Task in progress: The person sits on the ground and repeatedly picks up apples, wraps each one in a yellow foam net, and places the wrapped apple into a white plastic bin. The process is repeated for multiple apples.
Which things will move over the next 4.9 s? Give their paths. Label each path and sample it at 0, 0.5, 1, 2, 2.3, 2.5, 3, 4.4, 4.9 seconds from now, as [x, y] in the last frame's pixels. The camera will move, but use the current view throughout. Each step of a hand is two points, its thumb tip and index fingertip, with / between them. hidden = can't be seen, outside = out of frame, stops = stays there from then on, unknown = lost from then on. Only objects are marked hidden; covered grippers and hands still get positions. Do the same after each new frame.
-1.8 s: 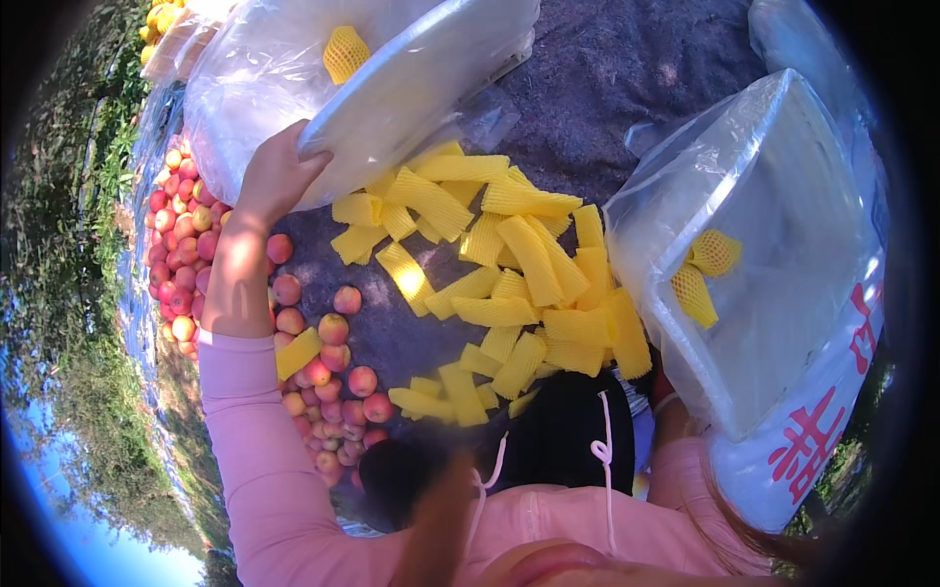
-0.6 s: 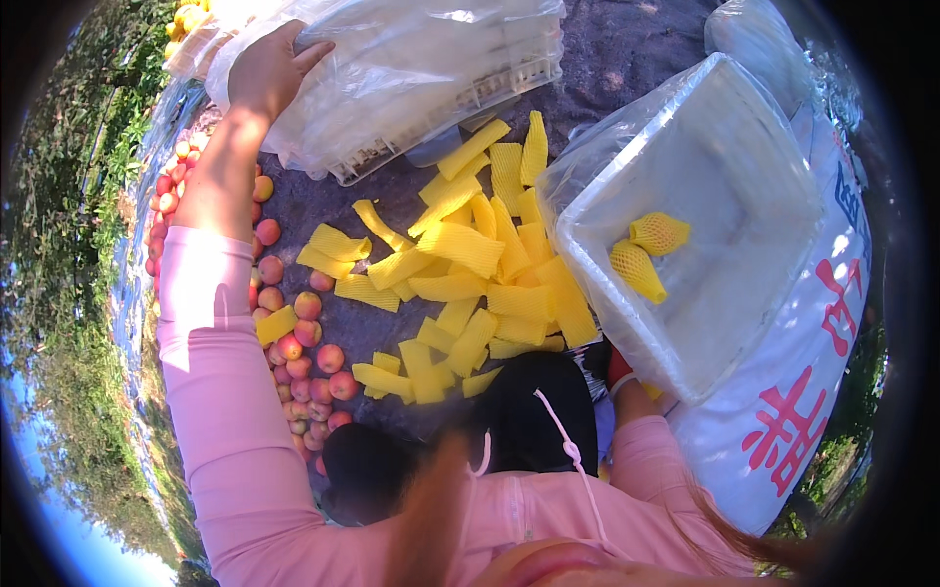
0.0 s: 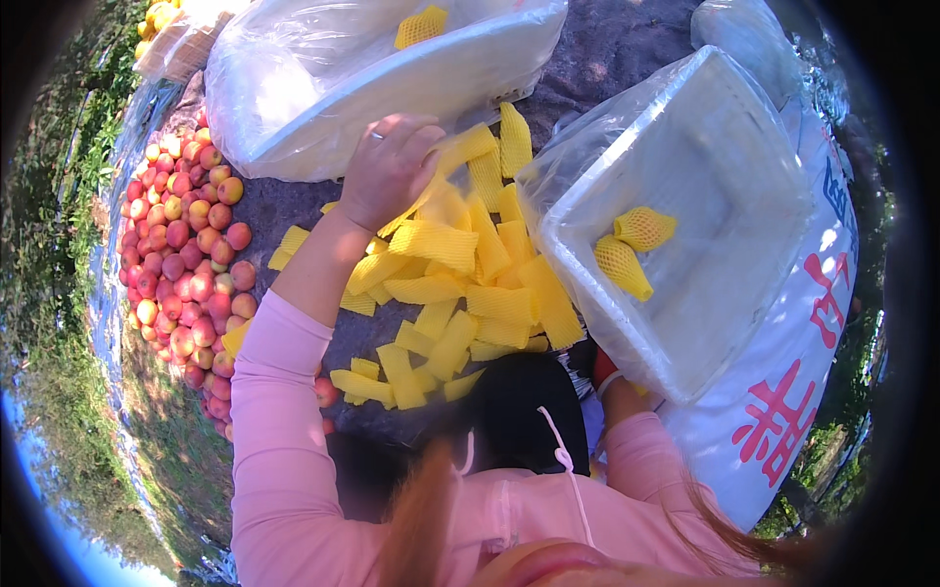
pile of yellow foam nets: [441, 271] [451, 270] [433, 300] [433, 310] [439, 303] [449, 310] [433, 310] stops
left hand: [429, 157]/[431, 125] [480, 186]/[480, 171] [415, 275]/[416, 265] [316, 231]/[271, 235] [372, 230]/[344, 196] [424, 288]/[418, 247] [273, 185]/[250, 174] [399, 303]/[371, 276] [308, 519]/[298, 511]
right hand: [593, 323]/[576, 325] [600, 318]/[583, 320] [591, 323]/[575, 326] [595, 320]/[579, 319] [590, 323]/[575, 322] [588, 322]/[576, 317] [594, 317]/[578, 321] [573, 307]/[571, 301] [573, 291]/[567, 283]

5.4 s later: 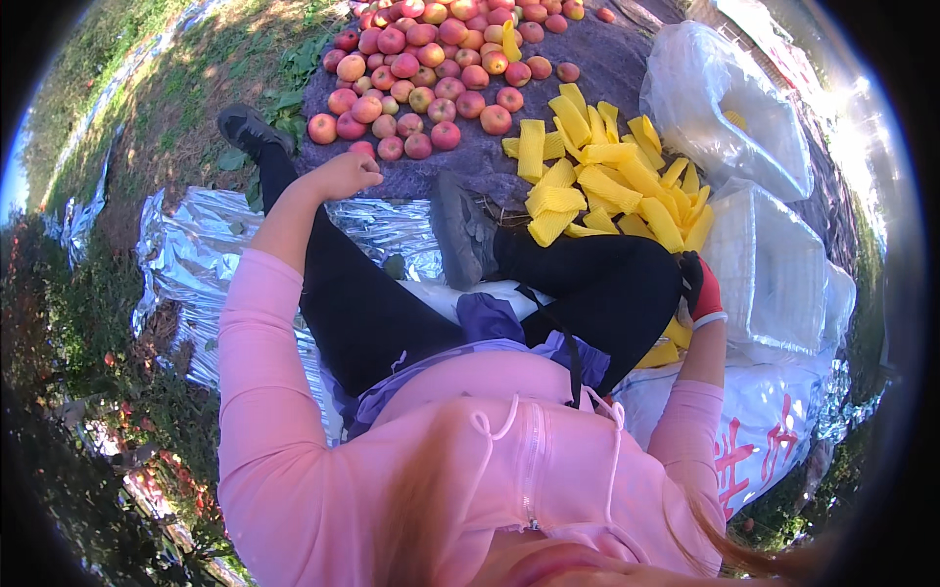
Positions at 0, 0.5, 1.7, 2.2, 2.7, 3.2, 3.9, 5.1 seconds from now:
small pink-yellow apple: [389, 148] [385, 149] [380, 201] [272, 273] [265, 295] [260, 316] stops
yellow-green apple: [385, 126] [385, 126] [385, 126] [385, 126] [385, 126] [385, 126] [324, 179] [276, 320]
left hand: [380, 181]/[374, 179] [408, 156]/[401, 143] [375, 208]/[408, 169] [286, 252]/[266, 248] [299, 161]/[294, 151] [393, 138]/[393, 131] [301, 178]/[337, 164] [304, 271]/[281, 273]
right hand: [695, 254]/[683, 251] [556, 232]/[560, 221] [569, 213]/[575, 206] [564, 216]/[570, 210] [558, 223]/[564, 217] [559, 223]/[563, 219] [564, 219]/[569, 218] [564, 219]/[573, 215]

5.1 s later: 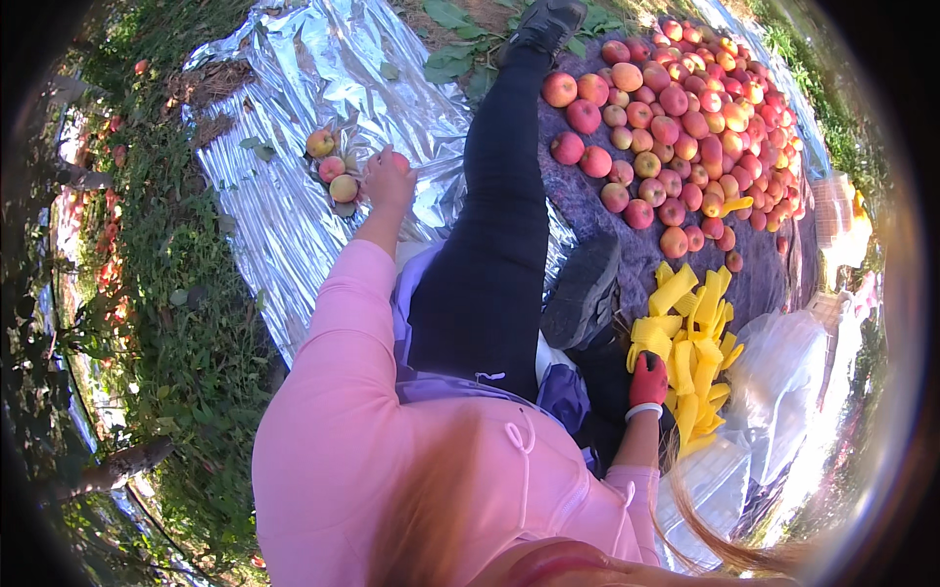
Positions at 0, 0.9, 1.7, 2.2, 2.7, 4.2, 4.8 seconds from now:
large red apple: [392, 164] [506, 191] [675, 372] [668, 381] [656, 356] [665, 391] [634, 382]
yellow foam net: hidden hidden hidden hidden hidden [626, 343] [598, 320]
left hand: [411, 171]/[390, 151] [466, 147]/[537, 162] [615, 374]/[662, 320] [615, 382]/[653, 333] [615, 341]/[663, 326] [651, 322]/[659, 334] [631, 307]/[632, 303]
right hand: [642, 355]/[646, 356] [659, 351]/[661, 345] [691, 370]/[666, 317] [653, 370]/[664, 335] [650, 363]/[655, 324] [644, 410]/[670, 355] [601, 384]/[632, 338]

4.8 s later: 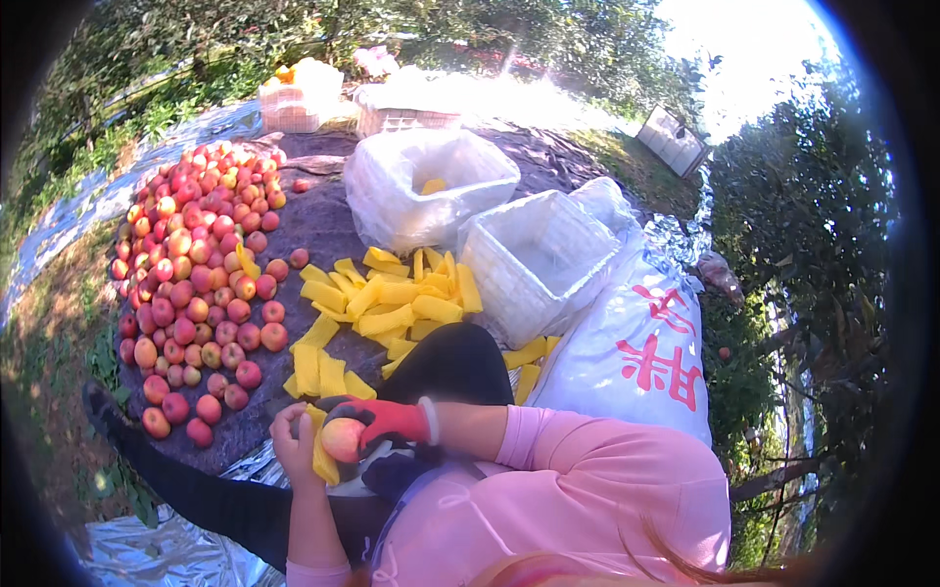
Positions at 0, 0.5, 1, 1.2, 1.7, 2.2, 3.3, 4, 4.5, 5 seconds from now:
large red apple: [344, 439] [336, 451] [337, 434] [359, 446] [375, 383] [383, 396] [331, 391] [312, 404] [323, 403] [338, 401]
yellow foam net: [320, 445] [298, 453] [287, 449] [306, 446] [343, 435] [340, 433] [318, 388] [300, 403] [311, 402] [333, 396]
left hand: [305, 414]/[304, 411] [286, 416]/[289, 412] [296, 412]/[295, 410] [297, 415]/[301, 408] [322, 426]/[343, 411] [314, 417]/[326, 398] [318, 420]/[282, 402] [324, 419]/[316, 410] [292, 409]/[294, 386] [331, 406]/[319, 392]
right hand: [361, 456]/[324, 423] [350, 467]/[316, 434] [356, 451]/[319, 420] [377, 454]/[335, 437] [361, 398]/[335, 380] [368, 393]/[343, 373] [340, 406]/[326, 360] [328, 430]/[311, 375] [334, 423]/[315, 371] [344, 407]/[329, 379]

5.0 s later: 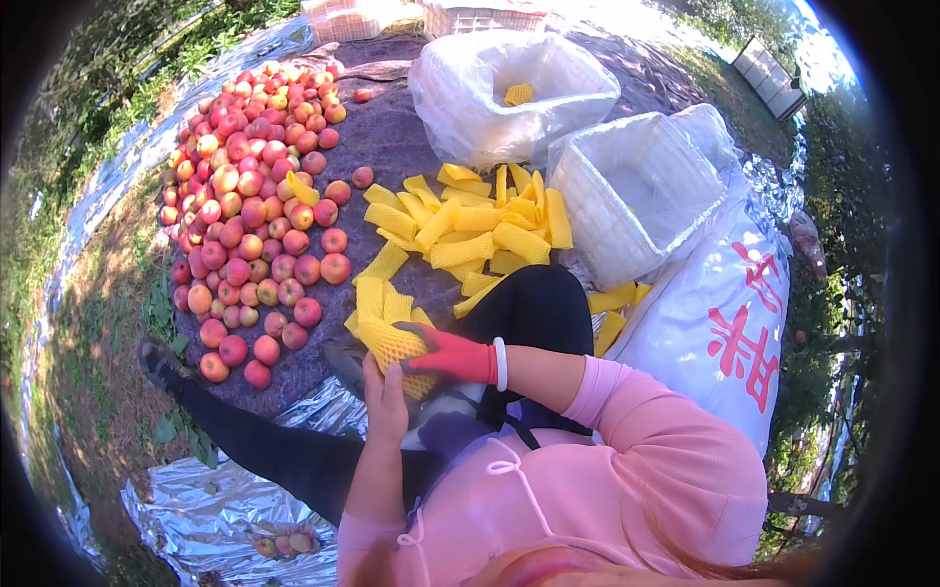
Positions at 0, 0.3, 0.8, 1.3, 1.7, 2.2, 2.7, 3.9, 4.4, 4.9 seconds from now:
large red apple: [399, 355] [472, 269] hidden hidden hidden hidden hidden hidden hidden hidden
yellow foam net: [394, 349] [465, 260] hidden hidden hidden hidden hidden hidden hidden hidden
yellow foam net: [397, 310] [397, 310] [397, 310] [394, 317] [376, 347] [390, 332] [390, 332] [390, 332] [380, 332] [383, 320]
small bunch of yellow foam nets: [615, 308] [615, 308] [615, 308] [615, 308] [615, 308] [615, 308] [604, 319] [580, 239] [536, 243] hidden
left hand: [390, 363]/[379, 341] [391, 360]/[380, 341] [391, 333]/[368, 320] [381, 326]/[376, 320] [361, 356]/[362, 346] [382, 362]/[378, 354] [397, 371]/[398, 367] [415, 380]/[415, 375] [384, 370]/[366, 349] [379, 350]/[373, 340]
right hand: [405, 365]/[390, 329] [475, 268]/[469, 240] [631, 214]/[636, 208] [494, 313]/[483, 283] [469, 309]/[462, 287] [621, 309]/[650, 286] [594, 358]/[592, 329] [575, 254]/[575, 212] [522, 213]/[514, 205] [490, 308]/[476, 292]

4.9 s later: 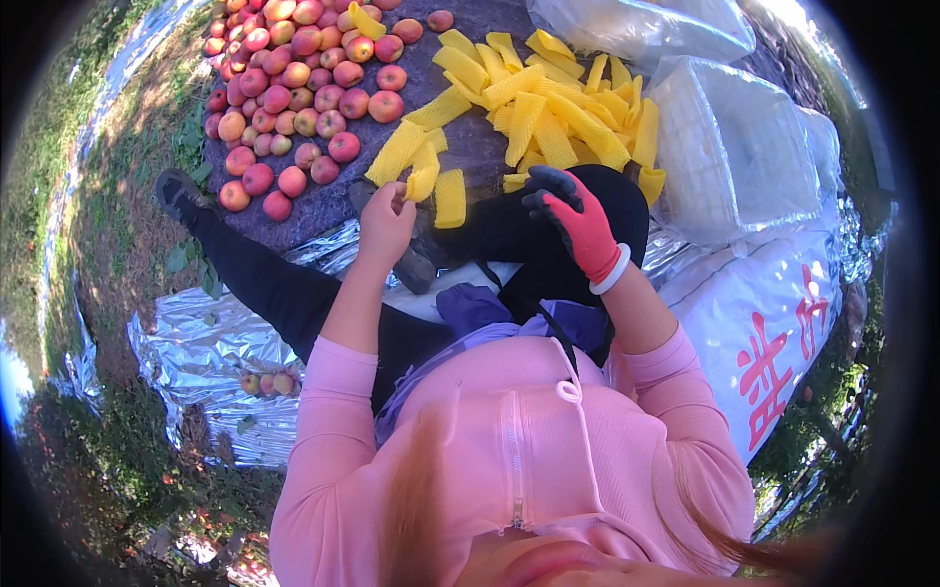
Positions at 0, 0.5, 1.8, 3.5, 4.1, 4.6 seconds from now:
yellow foam net: [421, 172] [461, 248] [434, 249] [407, 254] [399, 313] [448, 204]
pink-red apple: [325, 170] [325, 170] [325, 170] [417, 276] [423, 336] [459, 211]
left hand: [409, 203]/[407, 190] [451, 232]/[445, 205] [459, 217]/[460, 221] [370, 251]/[408, 239] [399, 271]/[410, 275] [481, 297]/[470, 287]
right hand: [546, 196]/[536, 172] [471, 199]/[449, 200] [462, 225]/[432, 236] [424, 325]/[394, 251] [447, 351]/[405, 291] [458, 216]/[462, 176]

